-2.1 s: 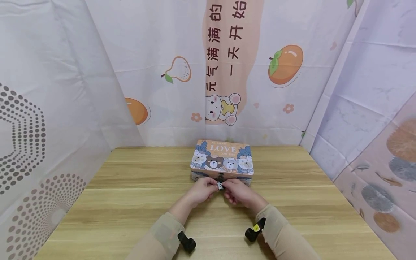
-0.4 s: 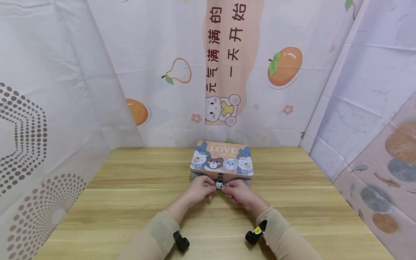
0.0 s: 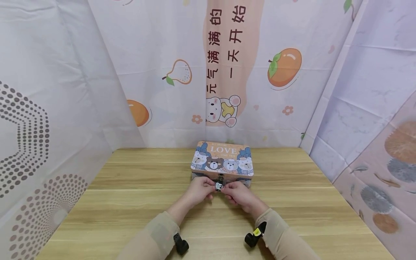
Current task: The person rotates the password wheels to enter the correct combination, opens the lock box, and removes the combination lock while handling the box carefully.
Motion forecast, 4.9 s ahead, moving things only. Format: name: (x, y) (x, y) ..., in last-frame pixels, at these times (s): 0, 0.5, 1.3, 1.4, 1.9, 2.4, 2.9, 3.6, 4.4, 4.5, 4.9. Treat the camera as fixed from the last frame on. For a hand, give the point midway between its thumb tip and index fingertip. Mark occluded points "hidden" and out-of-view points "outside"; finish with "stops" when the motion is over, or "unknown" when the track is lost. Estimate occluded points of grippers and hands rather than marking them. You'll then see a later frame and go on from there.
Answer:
small black combination padlock: (219, 186) (219, 186) (219, 187) (219, 187) (219, 186) (220, 184) (223, 183) (225, 183) (230, 179) (232, 180) (241, 185)
left hand: (213, 189) (214, 188) (216, 189) (216, 189) (215, 188) (216, 184) (219, 183) (221, 183) (225, 180) (227, 181) (236, 188)
right hand: (222, 196) (223, 196) (222, 195) (222, 195) (221, 195) (219, 193) (222, 192) (226, 194) (234, 186) (236, 187) (245, 192)

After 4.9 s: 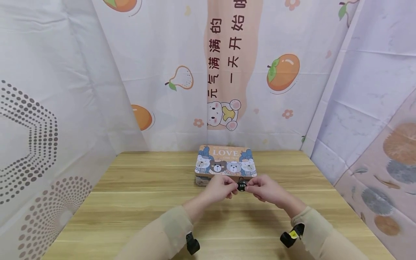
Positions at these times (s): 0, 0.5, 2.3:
small black combination padlock: (242, 186) (246, 194) (251, 218)
left hand: (237, 189) (240, 199) unknown
right hand: (246, 193) (252, 200) (259, 223)

